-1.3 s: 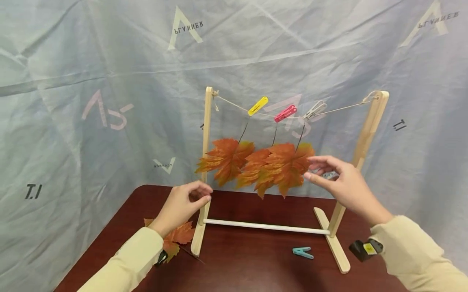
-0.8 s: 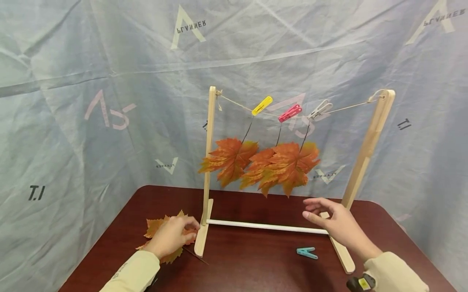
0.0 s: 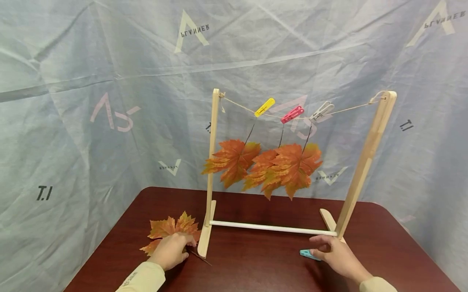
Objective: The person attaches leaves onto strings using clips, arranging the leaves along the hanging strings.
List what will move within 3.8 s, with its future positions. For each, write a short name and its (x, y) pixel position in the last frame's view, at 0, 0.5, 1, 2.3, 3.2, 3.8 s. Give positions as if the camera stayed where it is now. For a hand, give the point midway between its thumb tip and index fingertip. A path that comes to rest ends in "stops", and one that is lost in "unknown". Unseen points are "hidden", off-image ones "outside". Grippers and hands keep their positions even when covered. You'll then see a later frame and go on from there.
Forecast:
orange maple leaf: (170, 234) (172, 234) (173, 236) (211, 264) (286, 227) (326, 197)
light blue clothespin: (309, 255) (310, 254) (309, 255) (323, 224) (352, 170) (367, 135)
left hand: (200, 251) (202, 254) (203, 253) (243, 243) (303, 199) (334, 167)
right hand: (317, 244) (321, 253) (321, 257) (330, 218) (359, 167) (376, 131)

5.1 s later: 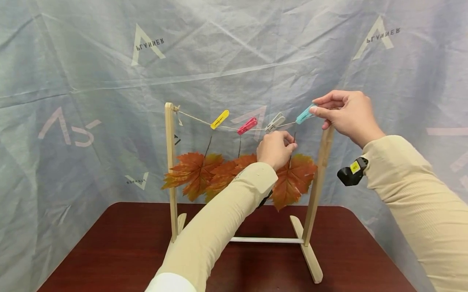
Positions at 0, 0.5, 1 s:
orange maple leaf: (292, 180) (292, 179) (284, 169)
left hand: (304, 144) (303, 145) (292, 149)

